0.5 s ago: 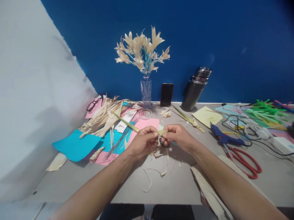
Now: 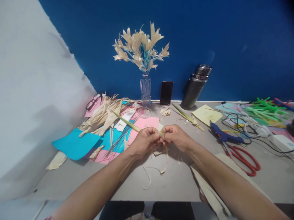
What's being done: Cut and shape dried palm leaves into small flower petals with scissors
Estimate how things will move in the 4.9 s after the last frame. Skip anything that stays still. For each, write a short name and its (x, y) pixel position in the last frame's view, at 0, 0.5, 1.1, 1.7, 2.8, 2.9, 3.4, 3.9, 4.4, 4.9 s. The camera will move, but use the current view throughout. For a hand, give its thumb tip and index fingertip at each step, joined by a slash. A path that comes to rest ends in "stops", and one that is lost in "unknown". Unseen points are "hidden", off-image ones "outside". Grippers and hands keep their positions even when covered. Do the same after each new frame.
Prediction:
small pale green palm leaf piece: (162, 134) (161, 130) (160, 132) (161, 133) (160, 132) (160, 132) (156, 133) (158, 138) (162, 139) (162, 143)
left hand: (162, 134)/(158, 137) (161, 132)/(157, 135) (161, 134)/(157, 136) (163, 136)/(158, 137) (163, 135)/(158, 138) (163, 135)/(158, 138) (158, 131)/(155, 134) (160, 134)/(157, 139) (157, 135)/(160, 139) (162, 136)/(162, 142)
right hand: (160, 138)/(163, 139) (160, 135)/(160, 137) (161, 136)/(160, 137) (163, 137)/(163, 139) (163, 135)/(162, 138) (163, 134)/(163, 138) (160, 132)/(160, 136) (160, 137)/(163, 142) (165, 140)/(169, 144) (165, 143)/(169, 151)

